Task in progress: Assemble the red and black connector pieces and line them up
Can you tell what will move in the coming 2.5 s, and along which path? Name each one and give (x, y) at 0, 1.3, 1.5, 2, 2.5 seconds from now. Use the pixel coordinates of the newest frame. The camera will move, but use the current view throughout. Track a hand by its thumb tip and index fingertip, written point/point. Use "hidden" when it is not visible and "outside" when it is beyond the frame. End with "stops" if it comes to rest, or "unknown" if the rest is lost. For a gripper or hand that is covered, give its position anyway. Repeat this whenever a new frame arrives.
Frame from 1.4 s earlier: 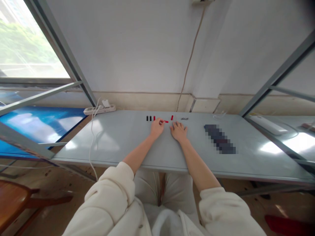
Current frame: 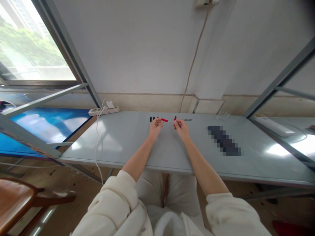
small grey connector body with red tip: (159, 121) (163, 124) (160, 124) (151, 122) (165, 124)
red connector sleeve: (175, 124) (172, 125) (170, 124) (164, 120) (177, 122)
left hand: (163, 122)/(162, 120) (166, 127)/(167, 117) (162, 124)/(162, 117) (153, 122)/(152, 120) (166, 125)/(168, 121)
right hand: (175, 121)/(175, 122) (168, 126)/(169, 125) (166, 125)/(166, 125) (162, 122)/(162, 122) (173, 122)/(173, 124)

